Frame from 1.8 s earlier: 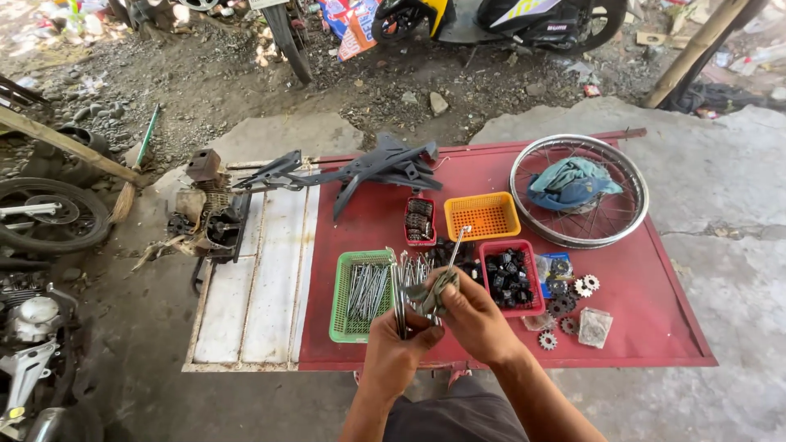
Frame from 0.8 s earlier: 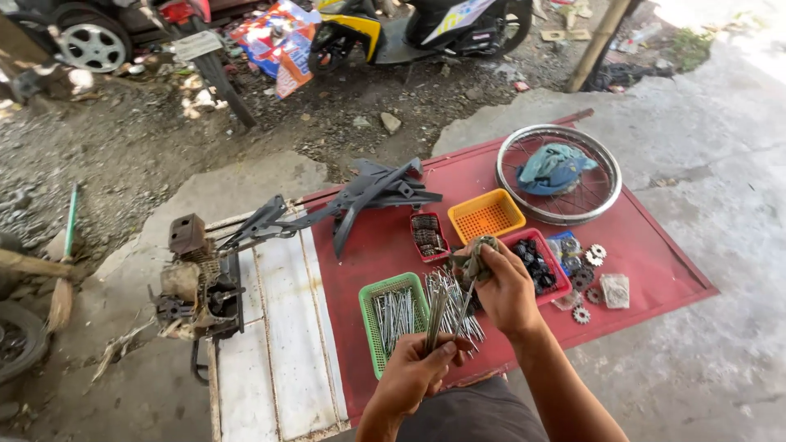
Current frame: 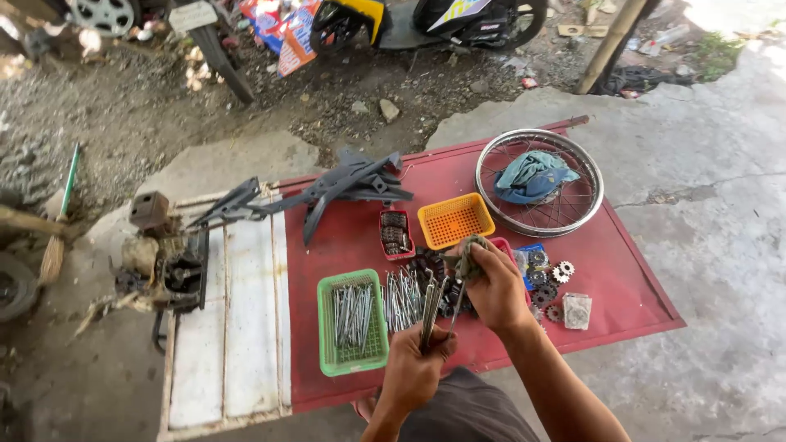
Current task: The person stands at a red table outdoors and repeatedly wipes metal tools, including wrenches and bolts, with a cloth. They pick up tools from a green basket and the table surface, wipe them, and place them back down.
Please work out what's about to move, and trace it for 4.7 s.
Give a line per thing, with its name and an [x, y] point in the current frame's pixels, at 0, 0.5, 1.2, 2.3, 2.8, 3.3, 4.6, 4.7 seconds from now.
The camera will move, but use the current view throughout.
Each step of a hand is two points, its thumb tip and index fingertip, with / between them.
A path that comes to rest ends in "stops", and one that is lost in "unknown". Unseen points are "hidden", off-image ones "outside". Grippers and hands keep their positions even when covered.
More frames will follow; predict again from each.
olive-green rag: [470, 257] [416, 301] [370, 317] [408, 306] [386, 271] [361, 304] [406, 274] [403, 270]
bunch of metal spokes: [429, 314] [390, 326] [346, 316] [387, 315] [354, 328] [347, 306] [381, 329] [377, 328]
single metal spoke: [461, 295] [421, 280] [389, 286] [416, 267] [382, 307] [381, 275] [407, 310] [403, 308]
left hand: [453, 345]/[453, 348] [422, 352]/[425, 351] [374, 346]/[375, 339] [418, 339]/[421, 336] [389, 346]/[384, 350] [360, 335]/[367, 331] [416, 353]/[406, 357] [412, 351]/[402, 355]
right hand: [480, 250]/[466, 245] [423, 290]/[409, 300] [381, 311]/[364, 311] [414, 298]/[397, 304] [393, 255]/[378, 258] [369, 298]/[354, 299] [410, 260]/[397, 263] [409, 257]/[394, 260]

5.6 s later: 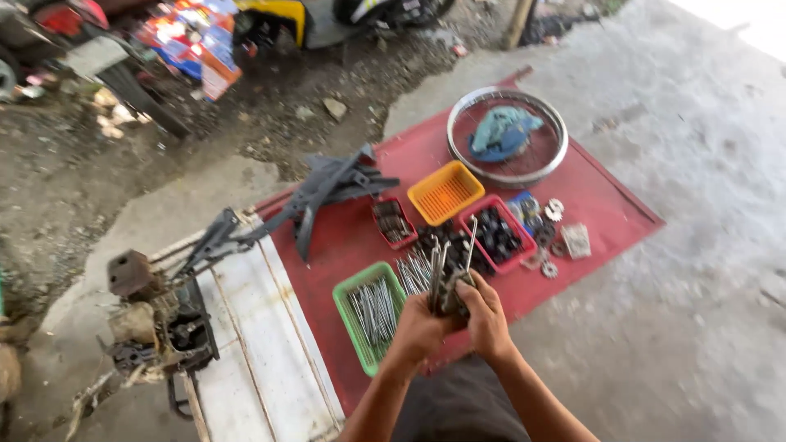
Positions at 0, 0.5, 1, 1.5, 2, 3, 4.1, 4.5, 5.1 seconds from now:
olive-green rag: [457, 291] [501, 240] [479, 260] [460, 254] [436, 243] [459, 275] [385, 306] [420, 273] [465, 223]
bunch of metal spokes: [437, 277] [459, 294] [455, 280] [430, 281] [408, 293] [417, 280] [352, 324] [394, 287] [441, 237]
single metal spoke: [468, 258] [490, 282] [479, 237] [459, 233] [435, 277] [427, 235] hidden hidden hidden
left hand: [462, 319]/[464, 309] [485, 326]/[490, 322] [502, 292]/[497, 296] [482, 291]/[472, 294] [436, 313]/[437, 313] [449, 286]/[449, 282] [359, 338]/[378, 336] [397, 303]/[416, 304] [468, 244]/[478, 249]
right hand: [463, 286]/[450, 289] [508, 229]/[490, 234] [479, 249]/[467, 264] [459, 247]/[448, 260] [442, 234]/[426, 236] [446, 279]/[437, 276] [367, 305]/[368, 307] [403, 272]/[401, 272] [482, 215]/[449, 199]

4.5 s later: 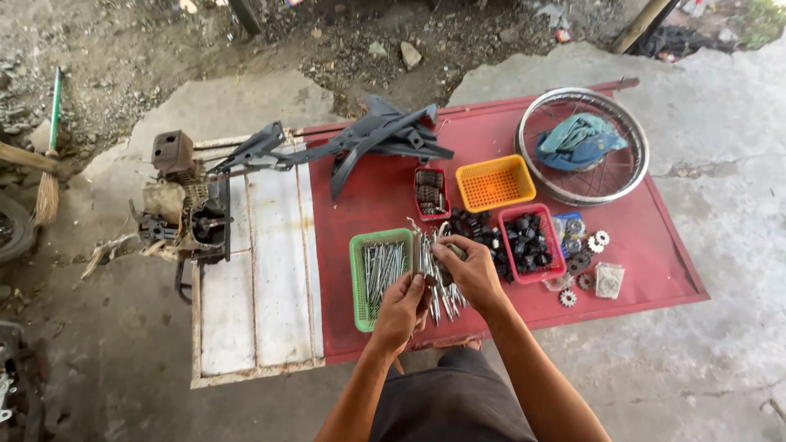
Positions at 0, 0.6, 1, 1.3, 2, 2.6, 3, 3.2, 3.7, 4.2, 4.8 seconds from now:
olive-green rag: [451, 255] [519, 222] [490, 229] [453, 235] [444, 256] [539, 194] [509, 232] [500, 231] [522, 240] [514, 234] [537, 249]
bunch of metal spokes: [420, 260] [487, 228] [464, 229] [423, 248] [432, 245] [519, 254] [468, 236] [461, 230] [453, 266] [467, 267] [516, 238]
single metal spoke: hidden [519, 208] [495, 201] [460, 208] [468, 217] [530, 238] [520, 199] [512, 198] [494, 265] [503, 246] [533, 220]
left hand: [418, 276]/[436, 284] [512, 245]/[520, 252] [485, 251]/[491, 258] [444, 278]/[442, 281] [442, 278]/[437, 276] [524, 284]/[527, 295] [503, 264]/[497, 262] [495, 263]/[489, 264] [466, 306]/[465, 306] [476, 303]/[477, 305] [554, 269]/[546, 261]
right hand: [434, 248]/[431, 248] [541, 220]/[511, 192] [489, 240]/[477, 222] [451, 250]/[446, 234] [442, 265]/[436, 252] [544, 187]/[531, 182] [502, 246]/[488, 235] [492, 242]/[486, 232] [530, 233]/[518, 223] [514, 233]/[507, 225] [533, 253]/[526, 251]

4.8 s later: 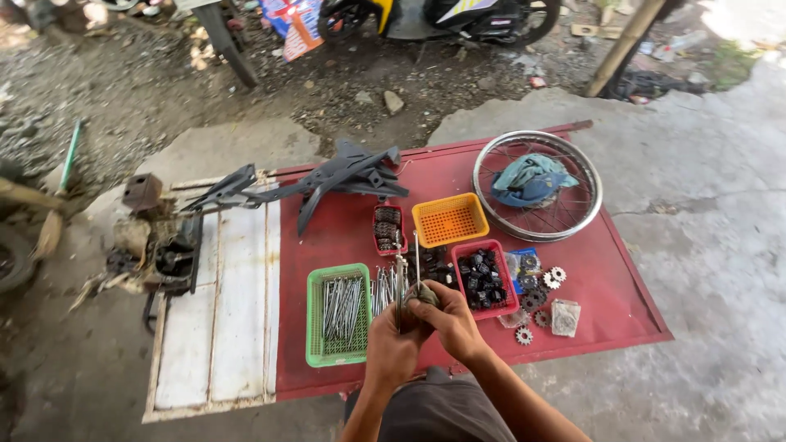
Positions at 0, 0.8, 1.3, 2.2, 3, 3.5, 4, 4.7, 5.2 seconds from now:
olive-green rag: [419, 302] [360, 298] [384, 301] [426, 271] [330, 288] [387, 271] [419, 253] [389, 258] [302, 312]
bunch of metal spokes: [400, 290] [325, 301] [324, 331] [372, 322] [304, 287] [330, 307] [358, 298] [350, 307] [280, 295]
single metal spoke: [418, 273] [371, 270] [358, 326] [410, 303] [340, 263] [369, 290] [393, 283] [377, 289] [318, 279]
left hand: [434, 323]/[430, 314] [348, 333]/[345, 332] [333, 366]/[327, 368] [393, 349]/[391, 350] [335, 324]/[324, 318] [343, 331]/[342, 331] [375, 324]/[375, 327] [368, 331]/[369, 332] [306, 329]/[298, 331]
right hand: [414, 306]/[409, 304] [356, 294]/[346, 296] [387, 291]/[378, 287] [427, 258]/[417, 262] [322, 286]/[322, 294] [394, 261]/[387, 262] [417, 242]/[412, 242] [385, 249]/[379, 258] [293, 315]/[293, 321]

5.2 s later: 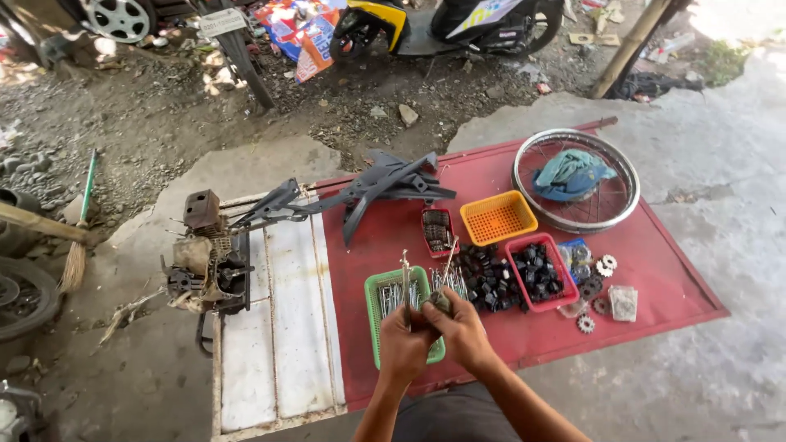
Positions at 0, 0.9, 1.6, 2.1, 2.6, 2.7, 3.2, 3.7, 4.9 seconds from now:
olive-green rag: [435, 306] [506, 297] [507, 321] [430, 347] [430, 350] [435, 334] [506, 287] [514, 278] [498, 307]
bunch of metal spokes: [407, 292] [468, 297] [457, 321] [380, 330] [387, 331] [399, 323] [463, 293] [479, 292] [477, 298]
single metal spoke: [445, 273] [509, 275] [484, 276] hidden hidden hidden hidden hidden hidden
left hand: [439, 324]/[432, 325] [504, 330]/[491, 332] [489, 333]/[490, 334] [387, 346]/[402, 342] [385, 348]/[401, 350] [396, 338]/[413, 342] [465, 307]/[479, 313] [494, 316]/[502, 319] [489, 326]/[494, 322]
right hand: [427, 310]/[427, 316] [495, 297]/[501, 306] [493, 327]/[482, 322] [418, 351]/[416, 353] [424, 350]/[420, 349] [423, 332]/[421, 334] [489, 286]/[489, 294] [519, 260]/[497, 257] [522, 309]/[511, 282]

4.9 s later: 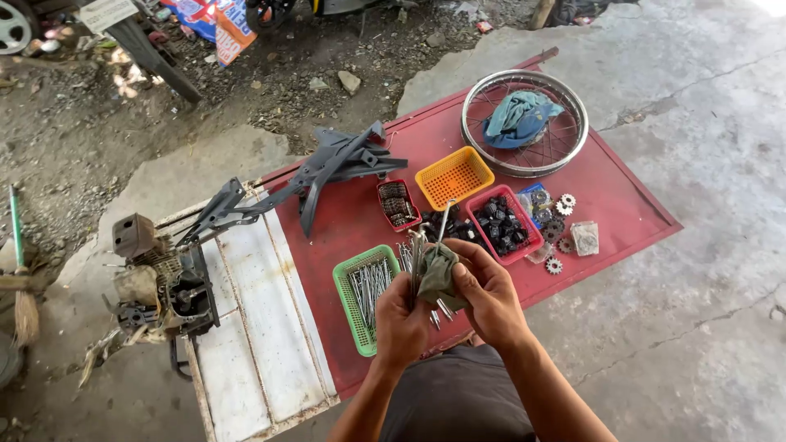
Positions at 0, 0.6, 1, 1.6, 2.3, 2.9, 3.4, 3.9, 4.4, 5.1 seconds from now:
olive-green rag: [436, 273] [505, 225] [454, 259] [400, 247] [451, 209] [442, 259] [408, 231] [387, 289] [420, 263] [458, 256]
bunch of metal spokes: [415, 268] [476, 240] [418, 257] [363, 295] [416, 266] [415, 244] [386, 266] [370, 267] [392, 265] [431, 246]
single metal spoke: [438, 243] [510, 189] [454, 211] [394, 286] [444, 251] [430, 210] [408, 226] [404, 244] [432, 232] [449, 210]
left hand: [433, 293]/[436, 289] [501, 263]/[505, 264] [459, 280]/[455, 276] [387, 331]/[384, 330] [443, 297]/[442, 301] [449, 267]/[449, 267] [424, 291]/[421, 298] [393, 306]/[398, 305] [430, 296]/[428, 283] [469, 275]/[472, 272]
right hand: [458, 270]/[446, 244] [513, 223]/[488, 198] [455, 253]/[440, 245] [404, 239]/[388, 229] [460, 201]/[438, 195] [439, 258]/[430, 265] [407, 221]/[395, 235] [390, 286]/[380, 288] [426, 261]/[411, 260] [463, 247]/[441, 252]

